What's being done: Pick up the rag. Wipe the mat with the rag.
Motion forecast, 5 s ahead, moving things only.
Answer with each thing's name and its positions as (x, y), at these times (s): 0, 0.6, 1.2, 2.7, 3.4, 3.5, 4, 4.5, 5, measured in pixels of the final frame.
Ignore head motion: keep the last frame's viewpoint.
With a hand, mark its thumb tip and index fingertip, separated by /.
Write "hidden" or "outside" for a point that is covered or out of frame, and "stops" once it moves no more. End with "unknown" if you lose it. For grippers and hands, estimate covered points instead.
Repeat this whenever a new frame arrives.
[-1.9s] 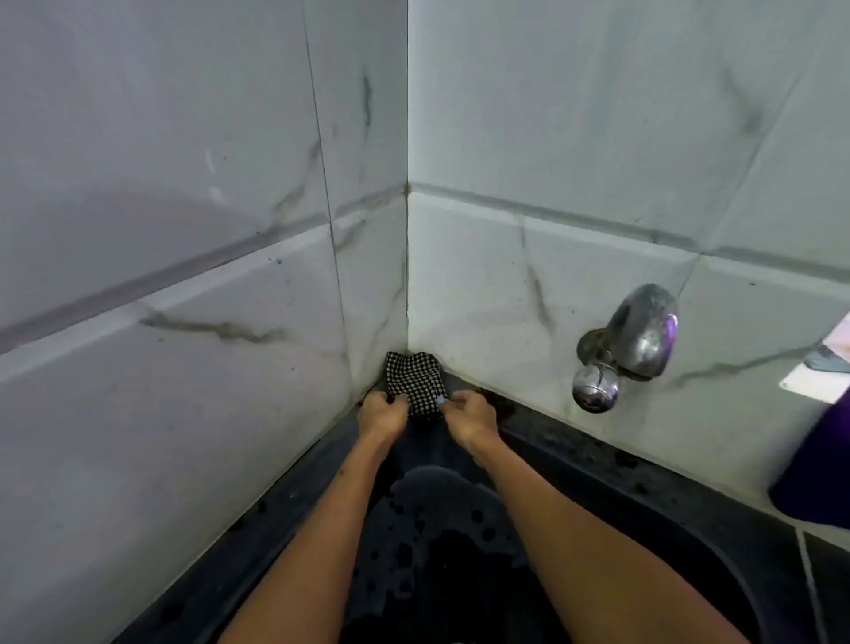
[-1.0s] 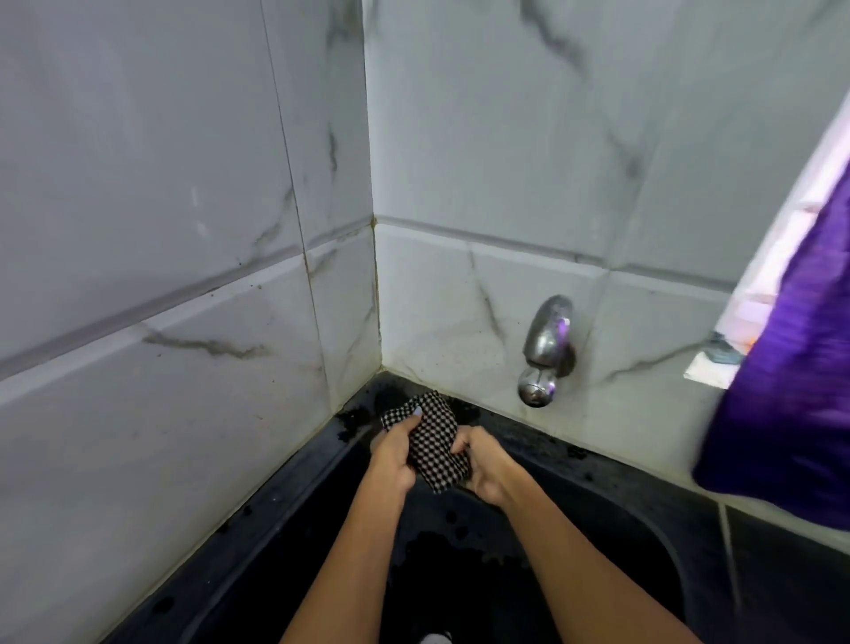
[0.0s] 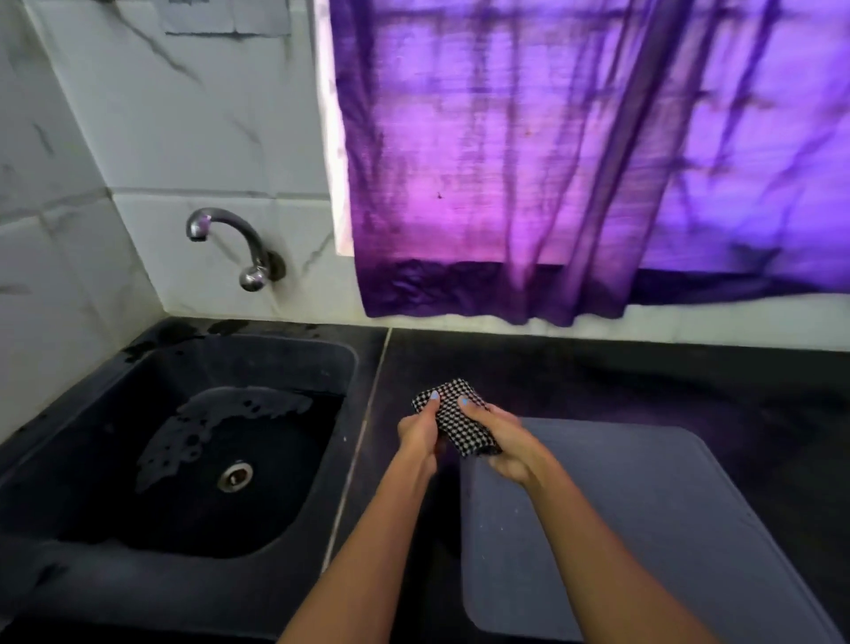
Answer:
black-and-white checkered rag: (456, 416) (512, 410) (518, 454) (539, 396) (562, 402) (553, 399) (555, 421) (559, 431) (587, 405)
left hand: (442, 398)/(446, 411) (452, 454)/(445, 437) (465, 467)/(459, 433) (467, 462)/(455, 430) stops
right hand: (459, 406)/(452, 408) (524, 442)/(518, 411) (517, 450)/(511, 436) (539, 411)/(540, 390) (564, 411)/(567, 396) (557, 424)/(558, 393) (560, 420)/(554, 403) (554, 461)/(552, 416) (590, 428)/(591, 396)

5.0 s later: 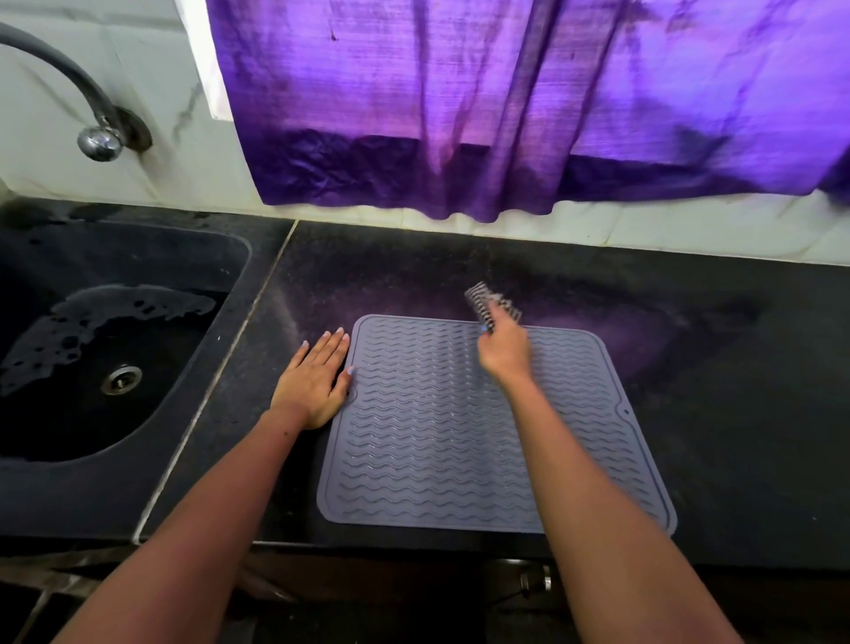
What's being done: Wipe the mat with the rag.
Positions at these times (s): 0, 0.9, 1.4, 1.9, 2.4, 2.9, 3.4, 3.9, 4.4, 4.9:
black-and-white checkered rag: (489, 305) (488, 335) (540, 301) (551, 327) (534, 336) (560, 341) (603, 327) (573, 353) (590, 382) (622, 369)
left hand: (348, 368)/(343, 333) (351, 366)/(344, 334) (350, 364)/(344, 332) (351, 365)/(346, 333) (352, 366)/(345, 334) (352, 367)/(345, 334) (352, 366)/(345, 334) (350, 366)/(345, 335) (343, 368)/(339, 344) (345, 387)/(337, 357)
right hand: (487, 330)/(495, 297) (482, 367)/(490, 323) (535, 324)/(545, 296) (556, 324)/(554, 315) (524, 364)/(539, 327) (551, 357)/(560, 329) (603, 329)/(604, 315) (565, 375)/(573, 341) (578, 406)/(593, 366) (622, 395)/(629, 366)

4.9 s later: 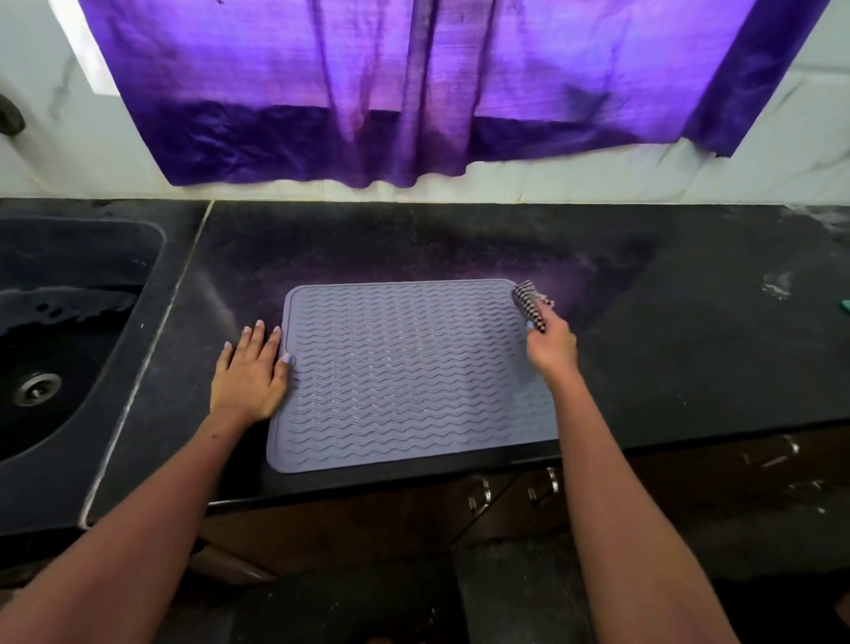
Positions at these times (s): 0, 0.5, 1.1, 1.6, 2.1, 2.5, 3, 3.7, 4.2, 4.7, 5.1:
black-and-white checkered rag: (531, 304) (516, 337) (534, 361) (545, 378) (577, 368) (490, 367) (441, 370) (405, 377) (406, 369) (342, 392) (352, 354)
left hand: (283, 355)/(272, 329) (283, 354)/(275, 329) (283, 355)/(273, 329) (277, 373)/(270, 346) (276, 377)/(271, 349) (276, 375)/(271, 348) (271, 386)/(267, 352) (272, 392)/(269, 359) (274, 402)/(268, 365) stops
right hand: (533, 326)/(538, 302) (518, 347)/(519, 327) (518, 386)/(534, 346) (524, 404)/(554, 365) (566, 373)/(574, 362) (478, 398)/(500, 358) (424, 394)/(449, 356) (395, 405)/(409, 364) (404, 365)/(405, 352) (327, 428)/(342, 376) (339, 383)/(358, 349)

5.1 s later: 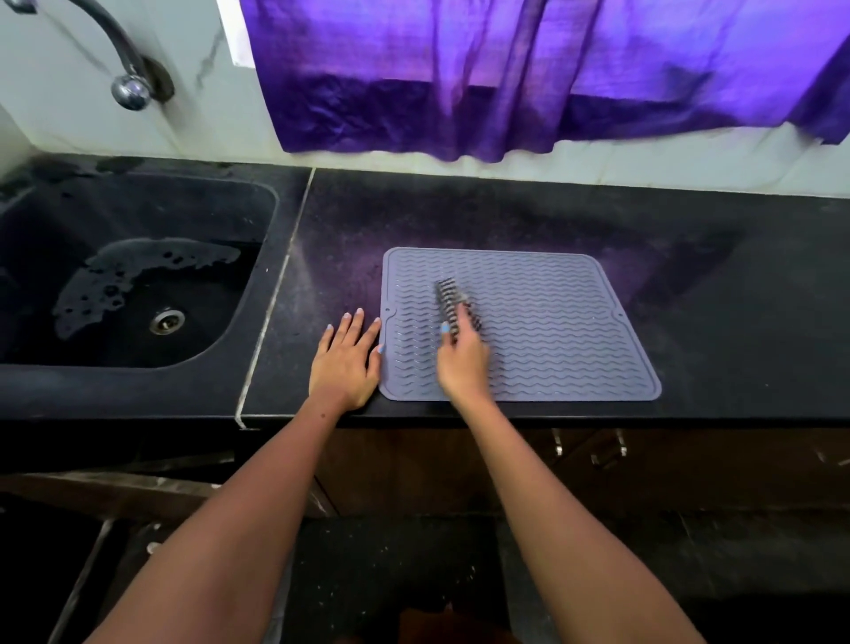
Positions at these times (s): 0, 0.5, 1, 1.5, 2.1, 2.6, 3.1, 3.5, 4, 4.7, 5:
black-and-white checkered rag: (456, 305) (417, 331) (387, 340) (398, 312) (461, 271) (419, 310) (433, 302) (489, 274) (463, 300) (488, 302) (558, 272)
left hand: (377, 345)/(374, 316) (375, 345)/(374, 315) (378, 352)/(368, 315) (377, 345)/(368, 314) (380, 345)/(370, 313) (381, 344)/(370, 314) (385, 326)/(373, 299) (387, 320)/(376, 289) (382, 318)/(376, 288) (391, 321)/(377, 292) (393, 321)/(378, 292)
right hand: (444, 328)/(459, 302) (412, 344)/(413, 318) (381, 367)/(388, 330) (397, 334)/(404, 296) (452, 297)/(468, 271) (419, 330)/(417, 300) (430, 333)/(435, 288) (489, 275)/(493, 261) (459, 329)/(458, 289) (483, 326)/(484, 289) (555, 278)/(555, 267)

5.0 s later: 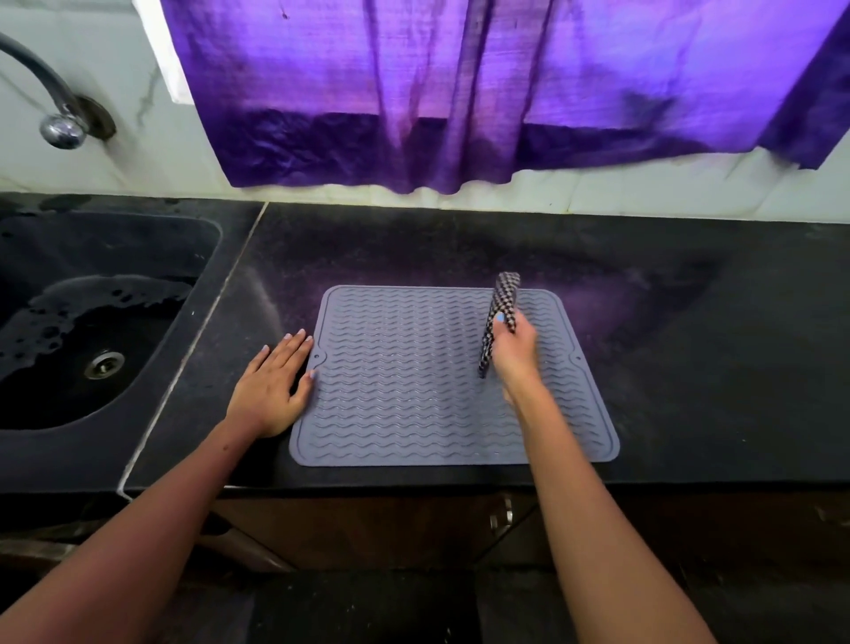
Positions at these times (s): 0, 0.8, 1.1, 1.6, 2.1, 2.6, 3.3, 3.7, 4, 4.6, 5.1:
black-and-white checkered rag: (501, 313) (510, 321) (495, 339) (537, 342) (602, 313) (550, 352) (567, 378) (568, 408) (561, 391) (470, 367) (419, 388)
right hand: (495, 320)/(499, 307) (495, 349)/(508, 309) (483, 367)/(489, 323) (517, 365)/(536, 328) (595, 327)/(604, 310) (553, 368)/(552, 344) (566, 399)/(571, 375) (550, 440)/(567, 392) (566, 408)/(564, 392) (472, 401)/(470, 357) (424, 421)/(421, 371)

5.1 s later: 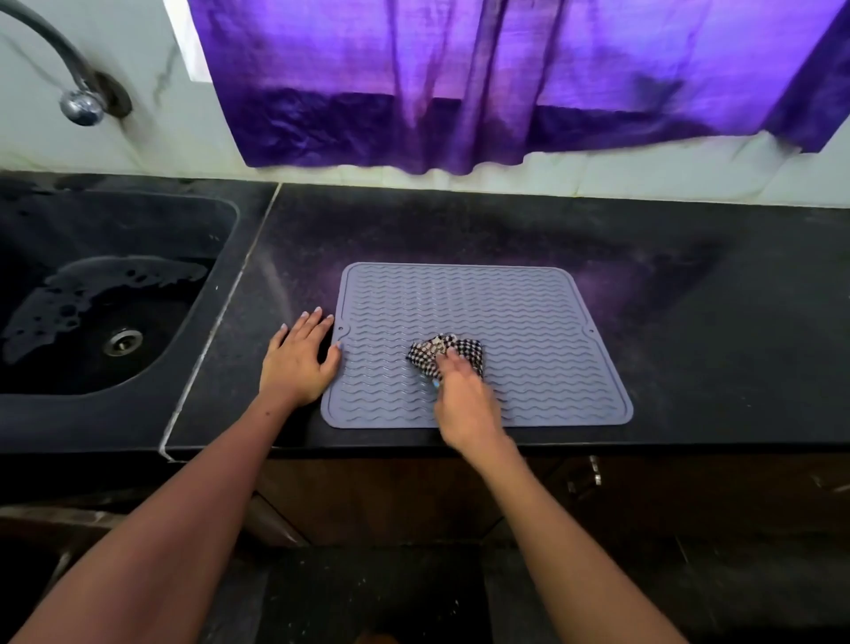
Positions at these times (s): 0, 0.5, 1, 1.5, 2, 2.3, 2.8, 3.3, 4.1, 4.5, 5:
black-and-white checkered rag: (444, 356) (448, 336) (405, 358) (383, 357) (383, 330) (357, 370) (354, 334) (403, 276) (385, 241) (367, 281) (371, 280)
right hand: (449, 387)/(445, 340) (452, 335)/(440, 322) (407, 383)/(394, 359) (380, 390)/(374, 343) (377, 351)/(377, 322) (349, 418)/(344, 363) (349, 357)/(348, 318) (399, 290)/(409, 270) (380, 270)/(385, 236) (368, 294)/(364, 274) (367, 314)/(363, 268)

